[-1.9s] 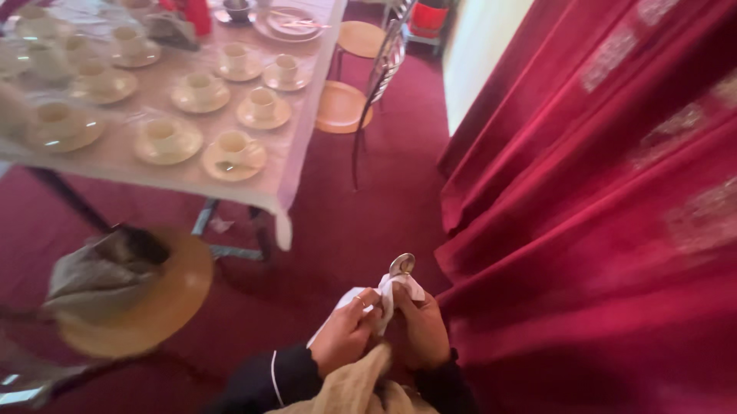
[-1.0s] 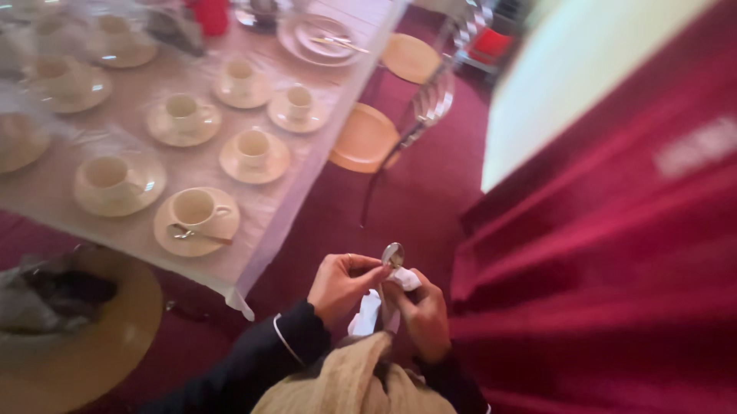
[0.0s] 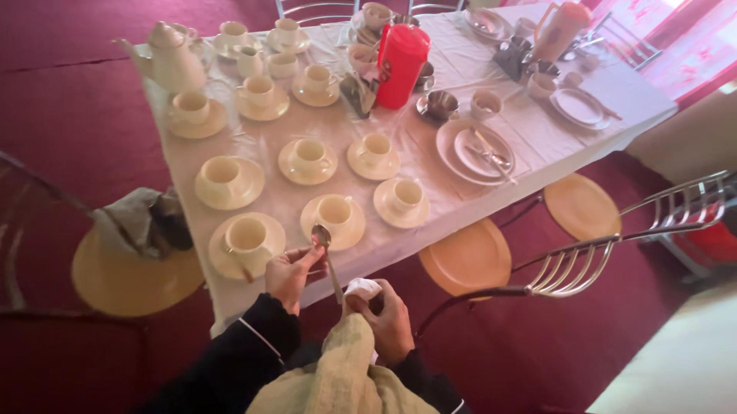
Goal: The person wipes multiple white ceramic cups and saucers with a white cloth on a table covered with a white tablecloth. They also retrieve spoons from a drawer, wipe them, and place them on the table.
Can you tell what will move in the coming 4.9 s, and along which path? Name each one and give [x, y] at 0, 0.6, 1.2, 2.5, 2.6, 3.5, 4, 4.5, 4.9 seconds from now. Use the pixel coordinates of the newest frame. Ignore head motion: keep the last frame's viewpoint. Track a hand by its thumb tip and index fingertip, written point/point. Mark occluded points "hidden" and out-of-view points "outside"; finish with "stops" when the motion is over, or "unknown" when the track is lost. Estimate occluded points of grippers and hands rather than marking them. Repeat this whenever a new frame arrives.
white cloth: [362, 291] [327, 251] [338, 249] [259, 289] [234, 314] outside outside outside hidden
metal teaspoon: [329, 262] [318, 214] [317, 235] [322, 235] [322, 235] hidden hidden hidden hidden
left hand: [320, 249]/[323, 255] [322, 234]/[323, 235] [321, 249]/[318, 252] [252, 299]/[244, 294] [226, 335]/[219, 316] outside outside outside unknown
right hand: [352, 300]/[354, 295] [330, 252]/[329, 258] [350, 248]/[350, 248] [269, 290]/[258, 293] [238, 312]/[224, 312] outside outside outside unknown

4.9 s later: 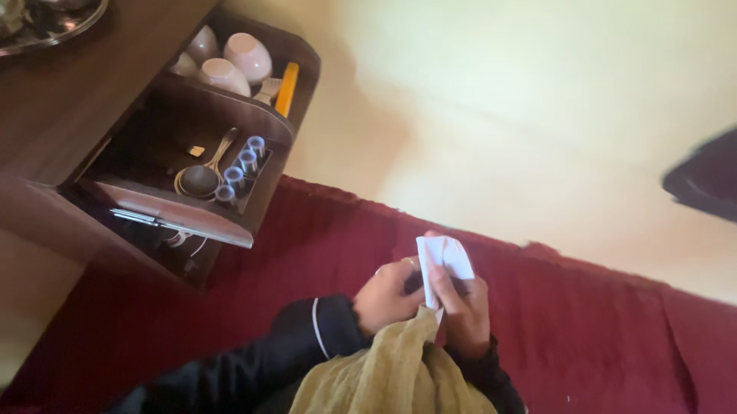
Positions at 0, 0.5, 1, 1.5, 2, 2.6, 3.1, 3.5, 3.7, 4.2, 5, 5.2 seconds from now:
white cloth: [441, 262] [414, 147] [371, 89] [339, 64] [346, 50] [348, 63] [304, 121] [242, 240] [221, 352] outside outside outside
metal teaspoon: hidden hidden hidden hidden hidden [182, 130] [279, 148] [269, 255] [222, 357] outside outside outside
left hand: [428, 288]/[434, 277] [319, 127]/[321, 132] [171, 121]/[169, 126] [166, 135]/[165, 140] [163, 135]/[163, 138] [197, 137]/[197, 135] [311, 163]/[288, 155] [305, 255]/[267, 253] [275, 343]/[240, 335] outside outside outside
right hand: [435, 271]/[429, 250] [418, 134]/[411, 131] [369, 79]/[361, 79] [339, 56]/[332, 58] [344, 46]/[335, 47] [346, 56]/[339, 56] [304, 123]/[289, 112] [256, 235]/[233, 237] [236, 342]/[208, 356] outside outside outside

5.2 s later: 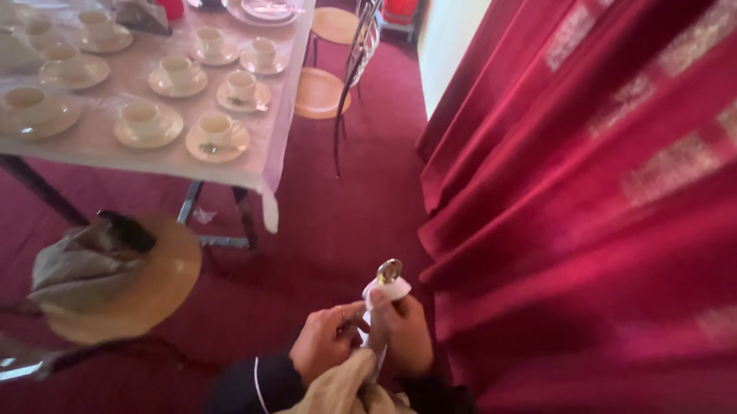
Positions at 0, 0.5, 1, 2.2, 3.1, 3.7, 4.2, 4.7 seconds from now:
white cloth: [380, 299] [402, 184] [357, 129] [339, 52] [290, 7] [284, 5] [283, 17] [292, 62]
metal teaspoon: [382, 285] [390, 145] [351, 84] [314, 18] [259, 67] [259, 65] [262, 56] [262, 56]
left hand: [356, 329]/[373, 305] [385, 171]/[386, 170] [344, 110]/[347, 115] [313, 54]/[311, 55] [262, 93]/[258, 99] [260, 93]/[257, 98] [260, 89]/[258, 96] [282, 80]/[280, 89]
right hand: [378, 294]/[370, 297] [391, 183]/[388, 185] [353, 130]/[350, 135] [337, 53]/[336, 60] [291, 9]/[291, 17] [287, 8]/[288, 15] [288, 22]/[288, 30] [291, 58]/[287, 67]

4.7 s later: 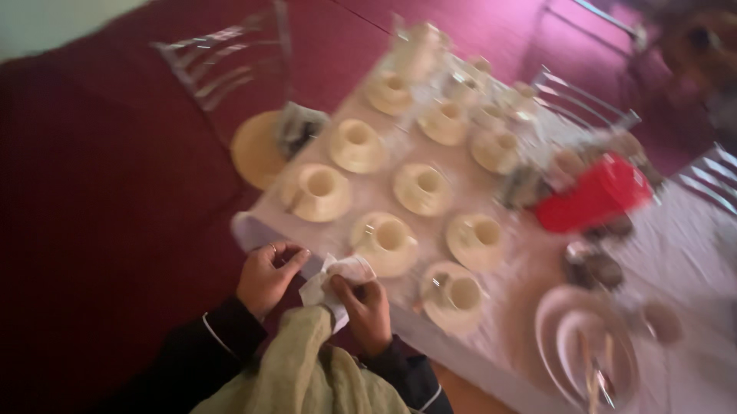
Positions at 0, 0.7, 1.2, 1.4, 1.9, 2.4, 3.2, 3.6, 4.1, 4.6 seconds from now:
white cloth: [337, 283] [56, 211] outside outside outside outside outside outside outside outside
left hand: [305, 253]/[305, 254] outside outside outside outside outside outside outside outside outside
right hand: [337, 280]/[332, 273] [71, 195]/[70, 189] outside outside outside outside outside outside outside outside

